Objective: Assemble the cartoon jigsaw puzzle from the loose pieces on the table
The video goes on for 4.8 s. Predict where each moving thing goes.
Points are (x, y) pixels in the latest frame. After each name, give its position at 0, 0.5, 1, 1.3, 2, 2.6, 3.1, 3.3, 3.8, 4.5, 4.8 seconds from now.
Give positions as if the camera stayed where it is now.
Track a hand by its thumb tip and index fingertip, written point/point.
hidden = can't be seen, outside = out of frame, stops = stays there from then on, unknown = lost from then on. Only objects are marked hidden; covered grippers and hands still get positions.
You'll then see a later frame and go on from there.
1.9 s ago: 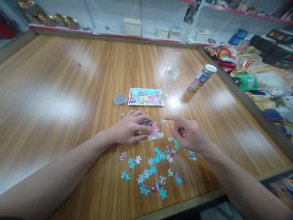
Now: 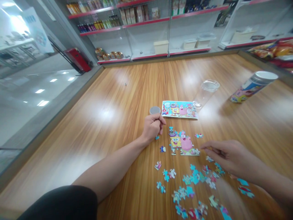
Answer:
pale green and cream jigsaw piece: (213, 201) (213, 201) (213, 201) (213, 201) (201, 185) (198, 180) (199, 167) (188, 152) (185, 152) (182, 152) (182, 153)
left hand: (160, 123)/(162, 124) (164, 130)/(170, 132) (175, 139)/(183, 138) (176, 139)/(183, 138) (177, 139)/(184, 138) (177, 139)/(184, 138) (179, 141)/(185, 138) (178, 142)/(186, 138) (178, 143)/(185, 140) (179, 144)/(186, 143) (178, 144)/(186, 143)

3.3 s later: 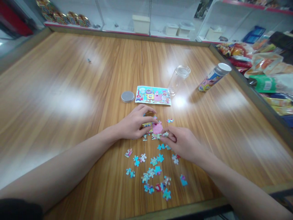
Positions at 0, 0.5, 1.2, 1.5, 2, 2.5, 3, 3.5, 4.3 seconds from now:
pale green and cream jigsaw piece: (160, 136) (157, 137) (155, 137) (154, 138) (152, 136) (151, 136) (150, 137) hidden hidden
left hand: (151, 128)/(159, 124) (151, 129)/(158, 125) (152, 130)/(158, 129) (151, 130)/(158, 128) (151, 130)/(157, 129) (149, 129)/(157, 129) (148, 126)/(158, 126) (167, 154)/(169, 145) (165, 155)/(171, 147)
right hand: (164, 139)/(165, 137) (163, 139)/(161, 136) (158, 141)/(160, 139) (157, 143)/(158, 139) (155, 140)/(159, 141) (156, 140)/(153, 138) (164, 135)/(157, 130) (200, 116)/(159, 116) (198, 117)/(158, 117)

